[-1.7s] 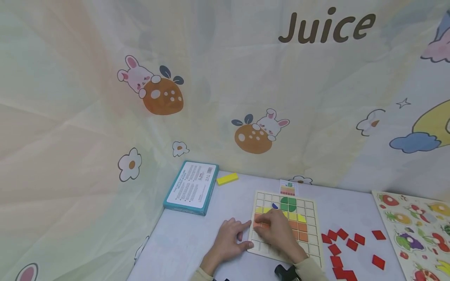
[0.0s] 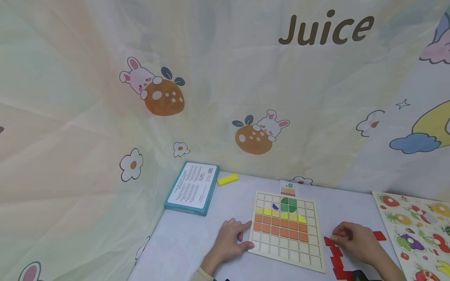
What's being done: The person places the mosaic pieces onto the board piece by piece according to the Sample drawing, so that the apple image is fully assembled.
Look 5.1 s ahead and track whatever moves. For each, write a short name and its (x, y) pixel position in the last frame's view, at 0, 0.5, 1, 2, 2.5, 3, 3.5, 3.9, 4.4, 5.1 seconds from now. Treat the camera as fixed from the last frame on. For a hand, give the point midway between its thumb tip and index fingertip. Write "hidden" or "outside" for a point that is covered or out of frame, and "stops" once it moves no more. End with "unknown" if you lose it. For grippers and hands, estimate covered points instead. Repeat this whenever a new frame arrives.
red square tile: (335, 237) (331, 226) (296, 221) (257, 233) stops
red square tile: (336, 251) (336, 251) (336, 251) (336, 251) (336, 251) (336, 251) (336, 251) (335, 250) (337, 251) (305, 238)
right hand: (334, 238) (329, 225) (297, 220) (257, 239) (258, 239) (257, 238) (287, 232) (334, 252) (339, 257) (306, 239)

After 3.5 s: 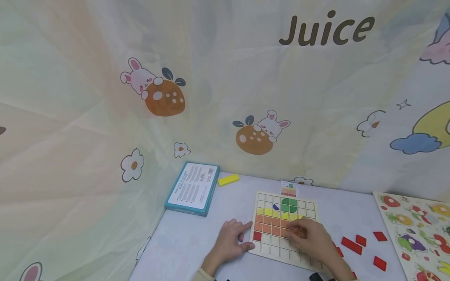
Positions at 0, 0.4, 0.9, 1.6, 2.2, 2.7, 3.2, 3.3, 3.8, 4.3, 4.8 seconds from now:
red square tile: (340, 251) (336, 251) (338, 251) (306, 238) (269, 237) stops
red square tile: (337, 263) (337, 263) (337, 263) (337, 263) (337, 263) (337, 263) (337, 263) (337, 263) (337, 263) (339, 264) (334, 250)
right hand: (288, 233) (335, 252) (340, 258) (307, 240) (271, 240) (269, 242) (272, 240) (278, 240) (334, 267) (338, 267) (330, 249)

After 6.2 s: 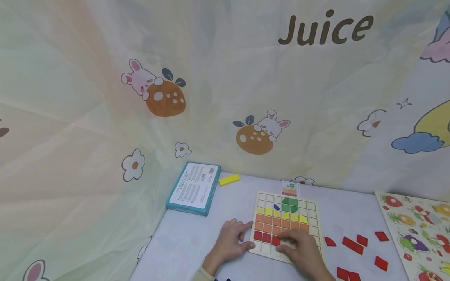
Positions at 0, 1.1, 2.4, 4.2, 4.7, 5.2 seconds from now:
red square tile: (342, 273) (342, 273) (342, 273) (342, 273) (343, 276) (339, 264)
right hand: (279, 244) (279, 243) (280, 243) outside (343, 280) unknown

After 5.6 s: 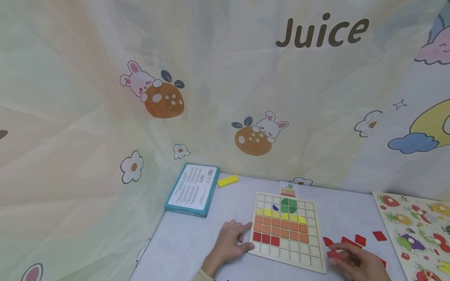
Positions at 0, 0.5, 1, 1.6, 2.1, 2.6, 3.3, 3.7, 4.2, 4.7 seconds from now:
red square tile: (334, 254) (303, 243) (287, 244) stops
red square tile: (346, 240) (346, 240) (346, 240) (346, 240) (346, 240) (346, 242) (342, 240) (321, 237) (300, 247) (295, 246)
right hand: (330, 255) (304, 244) (289, 246) (288, 244) (288, 246) (334, 240) (344, 245) (324, 238) (301, 248) (297, 250)

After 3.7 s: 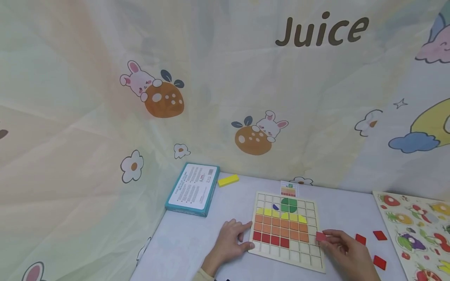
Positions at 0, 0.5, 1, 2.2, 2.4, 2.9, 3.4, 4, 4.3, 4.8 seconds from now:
red square tile: (321, 237) (300, 246) (295, 245) stops
red square tile: (356, 248) (356, 248) (356, 248) (356, 248) (357, 247) (359, 249) (359, 237) (320, 235) (314, 239) (308, 247)
right hand: (324, 238) (301, 248) (297, 249) (335, 237) (353, 247) (356, 253) (356, 235) (322, 235) (313, 239) (308, 248)

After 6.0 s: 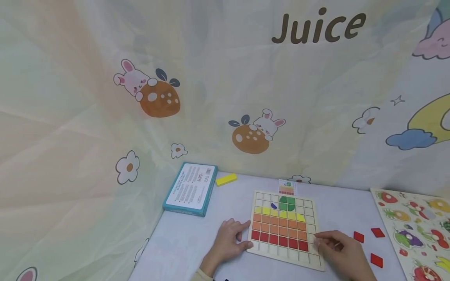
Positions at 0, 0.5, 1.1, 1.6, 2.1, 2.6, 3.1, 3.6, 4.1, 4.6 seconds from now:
red square tile: (359, 237) (358, 236) (352, 231) (346, 238) hidden hidden hidden (344, 240) stops
red quarter-circle tile: (327, 240) (327, 240) (327, 240) (327, 240) (328, 238) (328, 232) (306, 228) (266, 241) (256, 247) (254, 244)
right hand: (320, 239) (361, 238) (353, 232) (346, 238) (325, 242) (326, 234) (309, 228) (269, 240) (257, 246) (255, 249)

